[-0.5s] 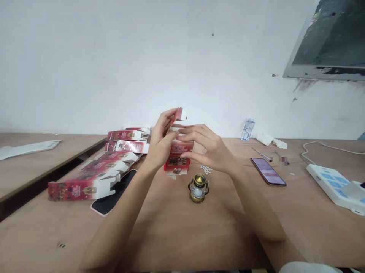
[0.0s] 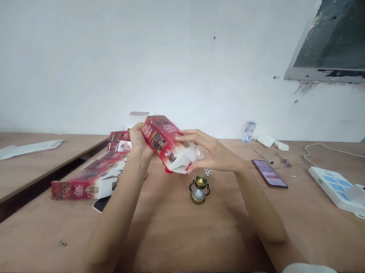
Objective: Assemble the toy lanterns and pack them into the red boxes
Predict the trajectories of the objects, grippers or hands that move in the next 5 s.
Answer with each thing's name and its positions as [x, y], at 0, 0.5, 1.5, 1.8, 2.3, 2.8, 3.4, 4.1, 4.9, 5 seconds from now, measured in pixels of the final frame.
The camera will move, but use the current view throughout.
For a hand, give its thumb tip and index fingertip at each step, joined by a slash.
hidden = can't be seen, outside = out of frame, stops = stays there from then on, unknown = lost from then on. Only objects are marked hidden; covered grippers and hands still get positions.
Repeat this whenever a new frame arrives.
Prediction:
red printed cardboard box: [167, 142] [181, 129] [188, 116] [186, 115] [186, 116] [191, 111] [188, 106] [188, 140] stops
left hand: [152, 124]/[151, 123] [171, 118]/[183, 123] [195, 130]/[188, 111] [199, 134]/[186, 109] [197, 134]/[189, 109] [200, 143]/[194, 109] [199, 147]/[194, 120] [198, 150]/[202, 127] [200, 151]/[200, 133] [201, 154]/[201, 130]
right hand: [186, 173]/[175, 138] [188, 144]/[187, 128] [209, 123]/[205, 127] [209, 122]/[208, 131] [209, 121]/[209, 128] [214, 124]/[214, 114] [220, 129]/[203, 132] [208, 138]/[205, 130] [200, 143]/[201, 134] [201, 142]/[203, 134]

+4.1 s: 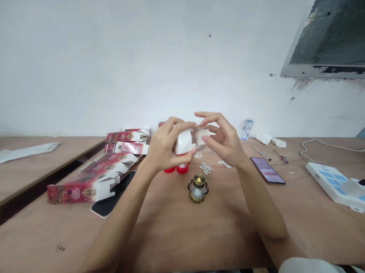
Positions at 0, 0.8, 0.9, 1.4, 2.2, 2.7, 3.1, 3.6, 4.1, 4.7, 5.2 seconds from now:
red printed cardboard box: [183, 140] [186, 141] [185, 141] [185, 143] [187, 144] [188, 143] [191, 142] [199, 159] [204, 129] [206, 142] [207, 148]
left hand: [194, 149]/[198, 126] [197, 150]/[196, 132] [198, 153]/[197, 130] [197, 152]/[196, 129] [197, 149]/[198, 131] [199, 153]/[198, 130] [203, 159]/[194, 129] [213, 186]/[209, 149] [197, 150]/[206, 126] [208, 174]/[212, 131] [203, 149]/[205, 124]
right hand: [205, 137]/[201, 130] [196, 142]/[198, 133] [197, 141]/[199, 133] [197, 142]/[199, 134] [195, 141]/[197, 134] [198, 144]/[200, 130] [198, 143]/[192, 127] [199, 132]/[192, 127] [214, 119]/[221, 107] [209, 127]/[217, 104] [215, 131]/[215, 117]

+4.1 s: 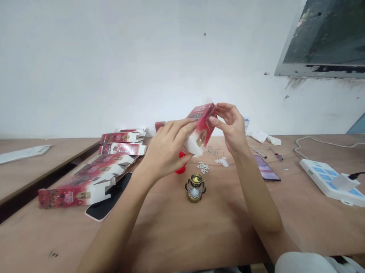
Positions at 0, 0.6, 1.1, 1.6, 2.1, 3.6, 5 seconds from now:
red printed cardboard box: [200, 129] [201, 141] [201, 148] [188, 170] [182, 150] [168, 130] [179, 165]
bronze toy lantern: [195, 187] [195, 187] [195, 187] [195, 187] [195, 187] hidden [208, 135]
left hand: [193, 150]/[201, 126] [204, 173]/[207, 131] [198, 149]/[200, 124] [198, 158]/[200, 131] [189, 149]/[176, 119] [176, 143]/[163, 120] [188, 167]/[184, 141]
right hand: [209, 118]/[216, 106] [204, 127]/[212, 104] [210, 130]/[209, 117] [197, 144]/[191, 134] [206, 131]/[198, 127] unknown

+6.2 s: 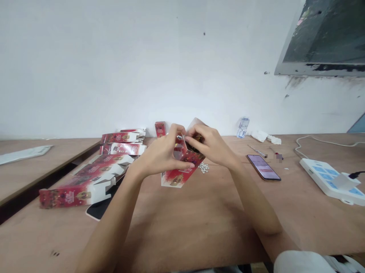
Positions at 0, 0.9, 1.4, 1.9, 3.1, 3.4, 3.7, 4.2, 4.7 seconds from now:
red printed cardboard box: [182, 164] [183, 161] [182, 160] [182, 160] [188, 157] stops
bronze toy lantern: [194, 145] hidden hidden hidden [194, 149] [194, 152] hidden hidden hidden
left hand: [193, 165]/[186, 136] [191, 164]/[197, 140] [191, 164]/[198, 140] [191, 165]/[197, 135] [193, 165]/[193, 126] [195, 169]/[197, 133] [194, 167]/[197, 138] [193, 164]/[189, 137] [194, 159]/[188, 129]
right hand: [187, 138]/[190, 143] [209, 135]/[200, 132] [200, 138]/[200, 134] [198, 146]/[195, 136] [212, 129]/[214, 115] [200, 136]/[211, 104] [200, 145]/[195, 125] [203, 142]/[186, 130] [194, 145]/[179, 132]

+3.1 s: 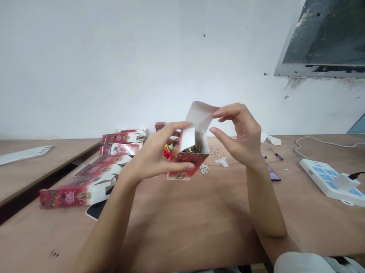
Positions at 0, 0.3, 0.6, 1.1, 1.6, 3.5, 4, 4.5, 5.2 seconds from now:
red printed cardboard box: [188, 158] [188, 159] [188, 159] [187, 160] [187, 158] [174, 115] [167, 130] [169, 130] [170, 130]
red toy lantern: hidden hidden hidden hidden hidden [180, 164] [180, 164] [180, 164] [195, 172]
left hand: [193, 166]/[193, 126] [195, 169]/[197, 133] [194, 167]/[197, 139] [193, 164]/[189, 138] [194, 160]/[188, 130] unknown
right hand: [211, 130]/[214, 116] [200, 136]/[211, 105] [200, 146]/[195, 126] [203, 142]/[186, 131] [194, 145]/[180, 132] [177, 121]/[179, 105] [166, 125]/[168, 121] [195, 146]/[191, 140] [211, 172]/[208, 170]

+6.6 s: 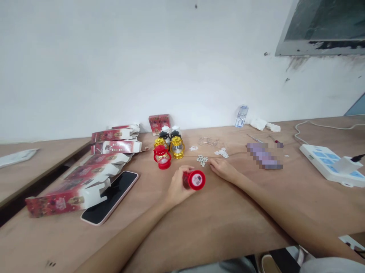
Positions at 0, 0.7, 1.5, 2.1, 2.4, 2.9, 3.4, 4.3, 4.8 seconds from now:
red toy lantern: [193, 180] [194, 181] [193, 180] [193, 180] [193, 180] [193, 180] [193, 180] [185, 172] [186, 173]
left hand: [199, 186]/[190, 175] [199, 187]/[192, 176] [196, 185]/[191, 174] [196, 185]/[191, 174] [196, 185]/[191, 174] [196, 185]/[192, 174] [196, 185]/[192, 174] [190, 175]/[186, 169] [191, 174]/[186, 169]
right hand: [211, 164]/[207, 165] [205, 186]/[201, 190] [205, 166]/[203, 165] [206, 164]/[203, 164] [206, 164]/[203, 165] [204, 165]/[202, 166] [204, 165]/[201, 166] [195, 174]/[200, 172] [195, 175]/[202, 172]

